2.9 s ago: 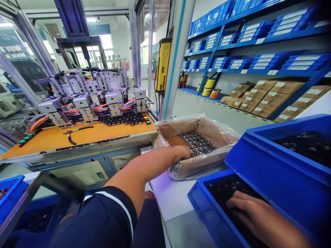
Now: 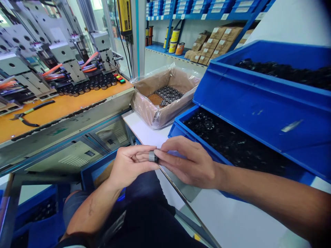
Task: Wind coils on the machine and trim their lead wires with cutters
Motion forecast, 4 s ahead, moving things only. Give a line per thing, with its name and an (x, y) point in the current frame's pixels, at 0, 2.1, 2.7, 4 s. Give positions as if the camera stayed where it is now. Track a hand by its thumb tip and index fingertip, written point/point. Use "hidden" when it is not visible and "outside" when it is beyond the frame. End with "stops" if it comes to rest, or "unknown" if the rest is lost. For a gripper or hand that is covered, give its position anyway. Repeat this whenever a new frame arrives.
silver metal stator ring: (152, 156) (137, 151) (152, 157) (160, 157)
black plastic end cap: hidden (194, 112) (157, 157) (159, 152)
left hand: (159, 169)/(156, 148) (145, 160)/(140, 144) (162, 168)/(157, 149) (156, 160)/(159, 144)
right hand: (162, 161)/(156, 157) (202, 118)/(195, 115) (163, 160)/(158, 153) (164, 161)/(161, 154)

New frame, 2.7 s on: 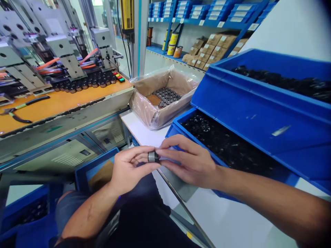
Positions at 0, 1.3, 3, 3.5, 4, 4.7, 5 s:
silver metal stator ring: (152, 157) (160, 158) hidden hidden hidden hidden hidden
silver metal stator ring: hidden hidden hidden hidden hidden (141, 137) (136, 161)
left hand: (161, 168)/(157, 150) (156, 160)/(159, 144) (110, 82)/(108, 75) unknown

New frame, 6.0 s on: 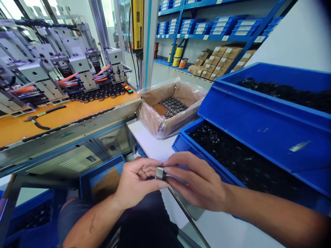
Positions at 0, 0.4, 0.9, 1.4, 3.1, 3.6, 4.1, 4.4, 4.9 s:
silver metal stator ring: (160, 173) (160, 174) (160, 175) (160, 176) (139, 162) (135, 160) (138, 160) (159, 170) (158, 172)
black plastic end cap: (164, 175) (165, 176) (165, 177) (166, 177) (136, 162) hidden hidden hidden hidden
black plastic end cap: hidden hidden hidden hidden hidden hidden (192, 140) (166, 171) (165, 172)
left hand: (170, 190)/(163, 164) (169, 190)/(163, 163) (170, 193)/(163, 165) (170, 194)/(163, 166) (151, 168)/(144, 153) (143, 168)/(138, 153) (150, 170)/(143, 152) (169, 185)/(164, 162) (168, 186)/(163, 163)

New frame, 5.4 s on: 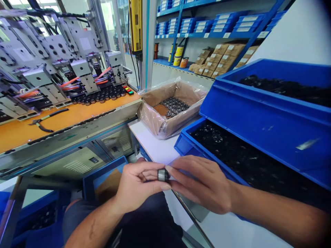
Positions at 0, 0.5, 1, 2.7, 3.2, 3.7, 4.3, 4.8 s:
silver metal stator ring: (161, 175) (166, 182) (165, 174) hidden hidden hidden hidden hidden
silver metal stator ring: hidden hidden hidden hidden hidden (134, 149) (155, 181) (153, 178)
black plastic end cap: (167, 175) (167, 177) (164, 167) hidden hidden hidden hidden hidden
black plastic end cap: hidden hidden hidden hidden hidden (202, 128) (159, 183) (157, 180)
left hand: (173, 190)/(167, 168) (170, 190)/(170, 175) (157, 172)/(166, 157) unknown

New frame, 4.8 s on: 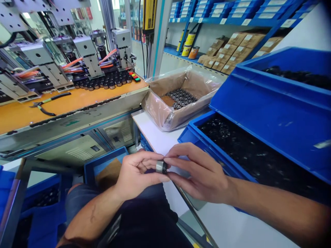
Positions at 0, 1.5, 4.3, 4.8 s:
silver metal stator ring: (159, 166) (159, 167) (132, 152) (127, 151)
black plastic end cap: (164, 167) (163, 169) (130, 153) (124, 152)
left hand: (170, 182)/(163, 158) (169, 184)/(163, 158) (141, 160)/(139, 146) (135, 159)/(131, 145)

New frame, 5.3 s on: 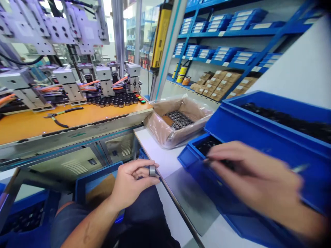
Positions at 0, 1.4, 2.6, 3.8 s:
silver metal stator ring: (153, 171) (179, 185) (178, 184) hidden
black plastic end cap: (207, 162) (184, 186) (179, 179) hidden
left hand: (160, 182)/(156, 164) (193, 199)/(180, 176) (175, 190)/(179, 175) (98, 187)/(96, 180)
right hand: (211, 163)/(208, 160) (188, 191)/(183, 182) (186, 186)/(182, 179) (173, 186)/(163, 180)

